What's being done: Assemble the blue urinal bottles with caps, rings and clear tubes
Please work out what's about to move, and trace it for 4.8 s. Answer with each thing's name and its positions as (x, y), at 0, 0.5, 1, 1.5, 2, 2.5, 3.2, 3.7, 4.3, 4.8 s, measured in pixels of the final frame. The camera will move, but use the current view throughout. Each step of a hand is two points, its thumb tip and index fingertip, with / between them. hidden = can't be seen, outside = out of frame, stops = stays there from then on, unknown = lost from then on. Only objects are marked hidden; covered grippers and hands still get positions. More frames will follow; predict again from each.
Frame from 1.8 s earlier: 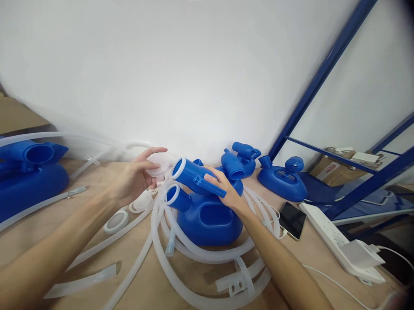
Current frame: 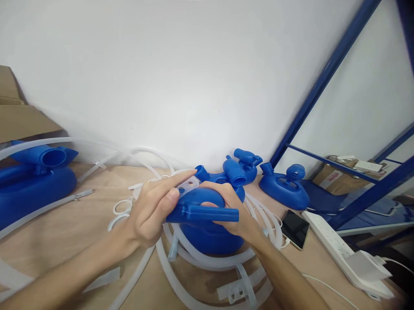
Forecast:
blue funnel cup with handle: (196, 205) (193, 206) (182, 190) (181, 202) (181, 206) (183, 204) (186, 204) (189, 210) (184, 209) (190, 216)
translucent cap with strap: (173, 195) (170, 201) (161, 193) (172, 202) (177, 200) (177, 202) (174, 202) (171, 214) (176, 214) (181, 214)
left hand: (173, 191)/(196, 174) (196, 221)/(192, 166) (184, 189)/(193, 171) (193, 204)/(195, 199) (190, 205)/(194, 200) (191, 207)/(196, 203) (189, 208)/(195, 206) (191, 198)/(200, 203) (193, 204)/(205, 204) (201, 222)/(205, 207)

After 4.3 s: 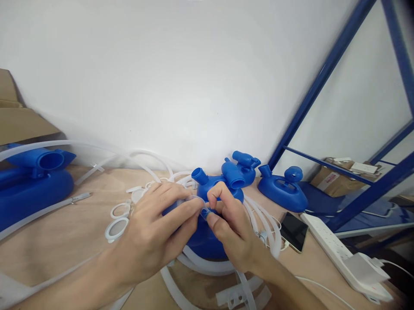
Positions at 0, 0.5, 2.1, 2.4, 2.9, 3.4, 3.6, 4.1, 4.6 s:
blue funnel cup with handle: (182, 213) (188, 220) (93, 199) stops
small white ring: hidden hidden hidden hidden (158, 174) (200, 170) (201, 171) (201, 176) hidden
left hand: (191, 207)/(204, 208) (199, 226)/(203, 211) (153, 198)/(152, 198) (150, 198)/(151, 197) (166, 173)/(163, 178) (203, 170)/(202, 168) (200, 173)/(198, 166) (203, 185)/(202, 177) (205, 187)/(208, 183)
right hand: (207, 212)/(213, 213) (210, 211)/(210, 213) (212, 201)/(206, 194) (219, 176)/(215, 175) unknown

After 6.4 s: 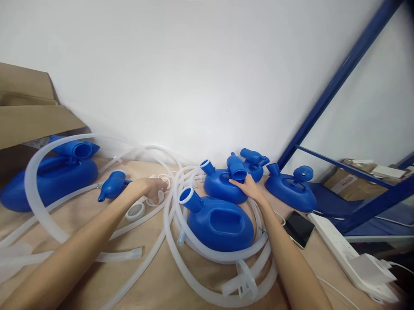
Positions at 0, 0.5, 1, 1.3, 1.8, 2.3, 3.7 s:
clear corrugated tube with connector cap: (213, 256) (213, 256) (213, 256) (194, 246) (226, 192) (206, 212) (246, 171)
left hand: (155, 204)/(165, 193) (152, 183)/(158, 175) (172, 195)/(177, 185) (181, 201)/(175, 199) (219, 220)/(209, 213) unknown

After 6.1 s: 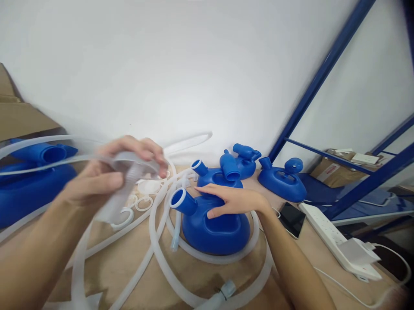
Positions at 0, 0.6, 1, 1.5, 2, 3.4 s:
clear corrugated tube with connector cap: (181, 146) (142, 158) stops
left hand: (127, 186)/(157, 161) (185, 181)/(187, 183) (199, 193)/(197, 170) (196, 187)/(199, 177) (194, 182)/(199, 175) (200, 182)/(199, 184)
right hand: (206, 217)/(192, 188) (208, 226)/(197, 194) (208, 222)/(198, 190) (206, 219)/(195, 190) (202, 216)/(194, 190) (200, 191)/(197, 190)

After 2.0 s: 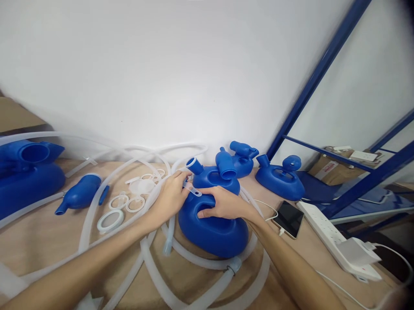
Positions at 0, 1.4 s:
left hand: (188, 182)/(193, 174) (194, 182)/(193, 184)
right hand: (196, 217)/(187, 190) (194, 190)/(192, 190)

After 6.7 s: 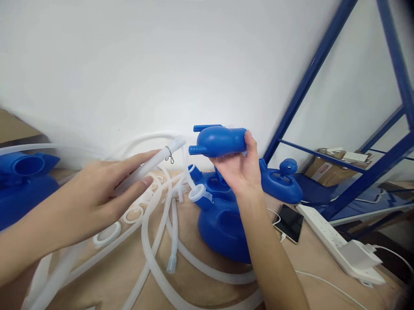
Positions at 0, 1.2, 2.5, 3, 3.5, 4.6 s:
blue funnel cup with handle: (221, 141) (222, 150) (212, 160) (209, 161) (207, 162) (213, 148)
translucent cap with strap: hidden (261, 144) (252, 150) (240, 152) (242, 153) (243, 148)
clear corrugated tube with connector cap: hidden hidden (154, 177) (151, 182) (155, 178) (122, 180)
right hand: (244, 128)/(230, 130) (241, 154)/(234, 126) (221, 179)/(233, 142) (218, 168)/(225, 137) (210, 176)/(229, 146) (221, 144)/(228, 134)

